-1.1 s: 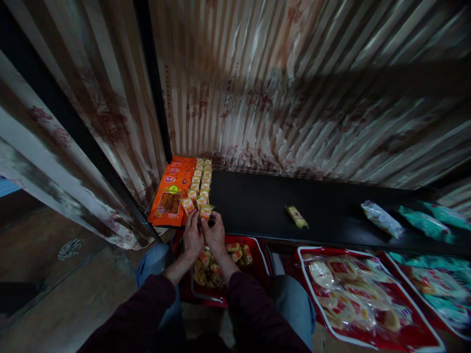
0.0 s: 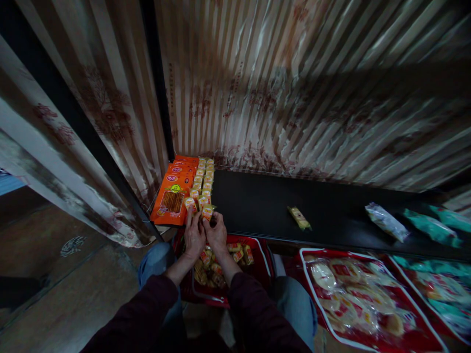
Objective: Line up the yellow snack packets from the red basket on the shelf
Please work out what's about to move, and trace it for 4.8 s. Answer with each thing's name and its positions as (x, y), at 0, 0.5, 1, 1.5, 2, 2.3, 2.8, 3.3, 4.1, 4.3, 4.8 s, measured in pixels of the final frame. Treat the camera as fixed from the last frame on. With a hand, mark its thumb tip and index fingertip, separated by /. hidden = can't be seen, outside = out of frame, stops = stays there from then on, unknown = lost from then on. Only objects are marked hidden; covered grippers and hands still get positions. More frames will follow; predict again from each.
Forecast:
left hand: (200, 223)/(202, 212) (200, 223)/(203, 212) (206, 227)/(209, 213) (207, 225)/(210, 212) (207, 224)/(208, 210) (200, 225)/(199, 210) (202, 221)/(203, 206) (198, 224)/(203, 211) (190, 218)/(194, 206) (192, 218)/(195, 205) (195, 220)/(194, 206)
right hand: (205, 219)/(210, 213) (206, 218)/(211, 213) (213, 217)/(217, 212) (213, 215)/(216, 211) (216, 213)/(219, 209) (213, 214)/(216, 210) (214, 214)/(219, 212) (212, 218)/(216, 214) (206, 216)/(210, 211) (206, 216)/(211, 208) (202, 218)/(210, 207)

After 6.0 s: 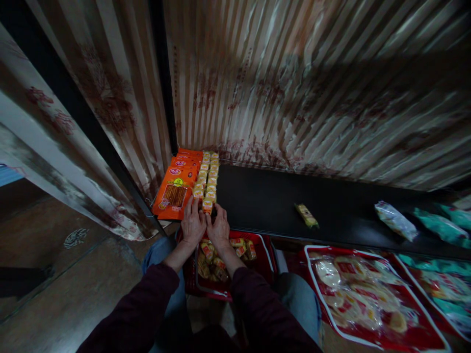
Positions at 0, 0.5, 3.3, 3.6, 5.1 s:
left hand: (199, 212)/(198, 198) (198, 213)/(196, 198) (219, 259)/(220, 257) (222, 267)/(224, 266) (236, 261)/(233, 256)
right hand: (209, 213)/(214, 205) (207, 215)/(216, 204) (223, 254)/(223, 258) (230, 256)/(230, 258) unknown

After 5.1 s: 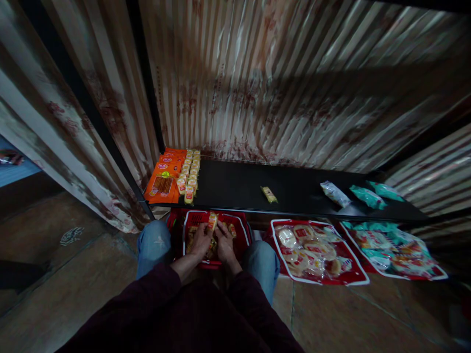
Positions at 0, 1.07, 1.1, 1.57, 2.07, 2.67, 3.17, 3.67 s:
yellow snack packet: (213, 223) (212, 220) (212, 220) (213, 220) (216, 217) (213, 207) (215, 195) (213, 180)

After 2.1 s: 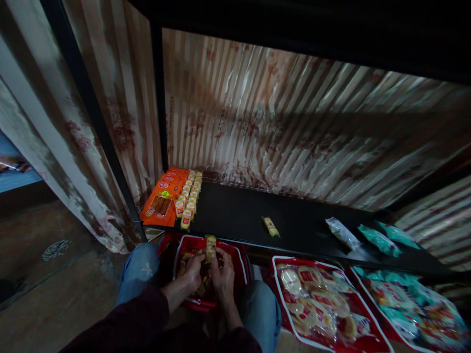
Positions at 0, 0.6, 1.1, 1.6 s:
yellow snack packet: (210, 248) (209, 236) (212, 222) (211, 204)
left hand: (208, 256)/(208, 253) (207, 243)/(205, 241) (205, 231)/(207, 225) (208, 212)/(208, 206)
right hand: (214, 254)/(214, 250) (212, 245)/(212, 241) (211, 229)/(214, 222) (211, 211)/(212, 206)

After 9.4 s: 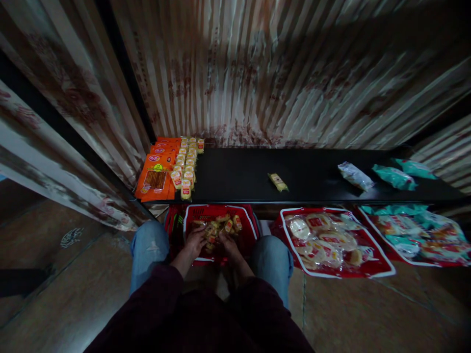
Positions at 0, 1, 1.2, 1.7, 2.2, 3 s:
yellow snack packet: hidden (216, 207) (221, 206) (218, 203) (216, 201) (215, 186)
left hand: (208, 229)/(205, 228) (221, 217)/(219, 207) (218, 214)/(220, 204) (215, 209)/(216, 201) (215, 210)/(214, 201) (211, 197)/(212, 190)
right hand: (220, 230)/(218, 232) (223, 211)/(218, 207) (223, 208)/(220, 203) (222, 206)/(221, 200) (219, 209)/(220, 199) (218, 194)/(219, 189)

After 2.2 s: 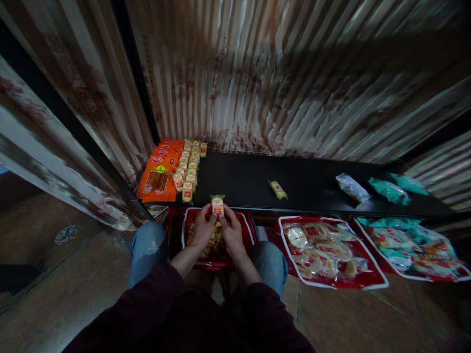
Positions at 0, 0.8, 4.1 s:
yellow snack packet: (217, 206) (216, 190) (212, 149)
left hand: (215, 214)/(214, 205) (212, 201)/(213, 194) (219, 162)/(223, 162)
right hand: (220, 214)/(221, 204) (219, 198)/(221, 194) (222, 160)/(219, 159)

